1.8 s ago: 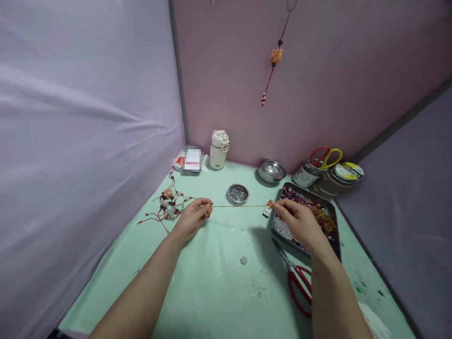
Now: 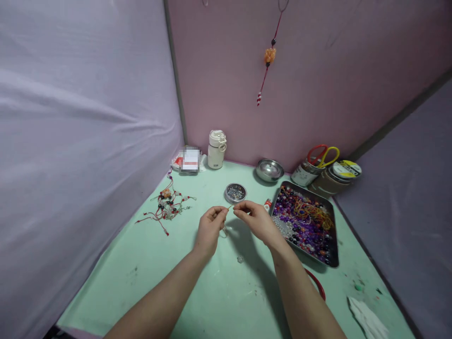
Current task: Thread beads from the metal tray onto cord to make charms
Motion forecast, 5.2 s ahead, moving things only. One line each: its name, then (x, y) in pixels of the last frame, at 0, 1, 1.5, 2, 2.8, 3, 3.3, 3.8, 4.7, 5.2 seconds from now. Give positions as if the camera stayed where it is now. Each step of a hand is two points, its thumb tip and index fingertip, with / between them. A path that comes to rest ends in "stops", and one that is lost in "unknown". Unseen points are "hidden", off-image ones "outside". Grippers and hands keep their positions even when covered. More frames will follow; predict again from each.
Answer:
thin orange cord: (229, 210) (229, 211) (230, 210) (230, 210) (255, 219) (258, 222) (259, 224) (239, 233) (239, 228) (241, 232)
left hand: (227, 209)/(226, 211) (227, 210)/(227, 211) (228, 211)/(228, 212) (227, 210)/(227, 211) (229, 217)/(232, 221) (228, 218)/(231, 222) (227, 220)/(230, 224) (236, 234)/(241, 238) (230, 224)/(237, 218) (237, 231)/(242, 231)
right hand: (235, 210)/(234, 209) (232, 207)/(233, 210) (235, 205)/(236, 208) (232, 209)/(232, 205) (299, 220)/(297, 219) unknown

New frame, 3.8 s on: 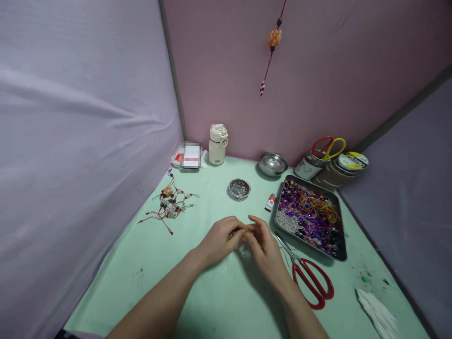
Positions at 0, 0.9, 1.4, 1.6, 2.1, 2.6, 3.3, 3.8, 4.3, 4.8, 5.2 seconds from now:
left hand: (242, 231)/(248, 235) (236, 222)/(242, 215) (243, 228)/(248, 227) (243, 227)/(246, 230) (245, 229)/(247, 231) (246, 232)/(248, 226) (247, 231)/(248, 233) (246, 231)/(248, 233) (247, 231)/(248, 234) (247, 233)/(247, 236) (247, 229)/(246, 233)
right hand: (247, 233)/(247, 220) (255, 228)/(253, 234) (254, 231)/(251, 235) (255, 231)/(252, 235) (256, 231)/(253, 233) (254, 233)/(251, 236) (253, 232)/(250, 237) (254, 233)/(250, 237) (254, 235)/(250, 238) (255, 233)/(252, 233) (250, 236)/(248, 238)

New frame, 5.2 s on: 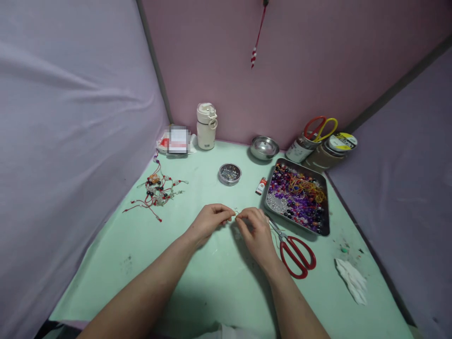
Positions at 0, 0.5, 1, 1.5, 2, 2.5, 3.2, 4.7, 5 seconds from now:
left hand: (237, 213)/(235, 216) (232, 207)/(230, 211) (237, 220)/(239, 224) (237, 216)/(240, 220) (238, 217)/(242, 220) (239, 219)/(242, 221) (240, 217)/(239, 218) (236, 213)/(237, 214) (232, 208)/(231, 210)

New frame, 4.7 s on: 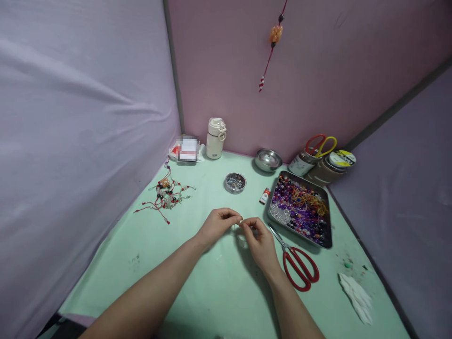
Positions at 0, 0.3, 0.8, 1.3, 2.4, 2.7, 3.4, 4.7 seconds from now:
thin orange cord: (240, 224) (240, 220) (239, 225) (237, 229) (237, 234) (239, 229) (244, 232) (255, 228)
left hand: (242, 219)/(242, 220) (239, 213)/(238, 215) (239, 216)/(237, 217) (243, 224)/(240, 225) (238, 214)/(235, 213) (241, 218)/(241, 217) (247, 225)/(246, 223) (248, 230)/(247, 228)
right hand: (245, 225)/(243, 227) (250, 225)/(248, 222) (252, 228)/(247, 220) (235, 234)/(229, 234) (225, 259)/(222, 261) (240, 235)/(240, 238) (245, 233)/(247, 234) (302, 219)/(298, 220)

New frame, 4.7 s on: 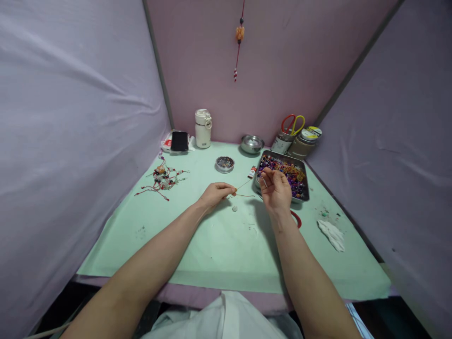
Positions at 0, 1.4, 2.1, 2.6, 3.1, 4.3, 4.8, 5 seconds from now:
thin orange cord: (242, 187) (237, 189) (237, 187) (235, 190) (233, 190) (235, 189) stops
right hand: (276, 170)/(274, 173) (242, 185)/(240, 182) (243, 181)/(238, 185) (239, 188)/(238, 189) (237, 189)/(238, 192) (238, 188)/(239, 191) (243, 185)/(244, 190) (246, 184)/(247, 188)

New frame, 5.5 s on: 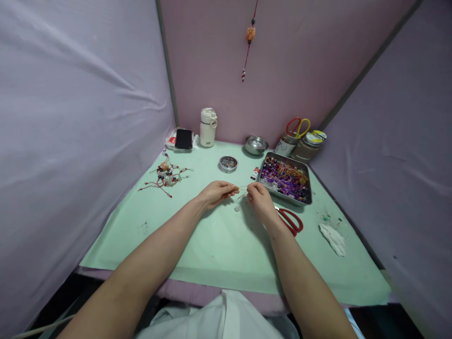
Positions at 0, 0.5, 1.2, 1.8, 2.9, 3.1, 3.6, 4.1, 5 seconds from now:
right hand: (248, 185)/(251, 189) (247, 185)/(250, 190) (242, 190)/(241, 192) (245, 186)/(243, 189) (240, 189)/(239, 196) (243, 187)/(241, 191) (243, 187)/(242, 190) (239, 190)/(239, 194) (246, 185)/(245, 188)

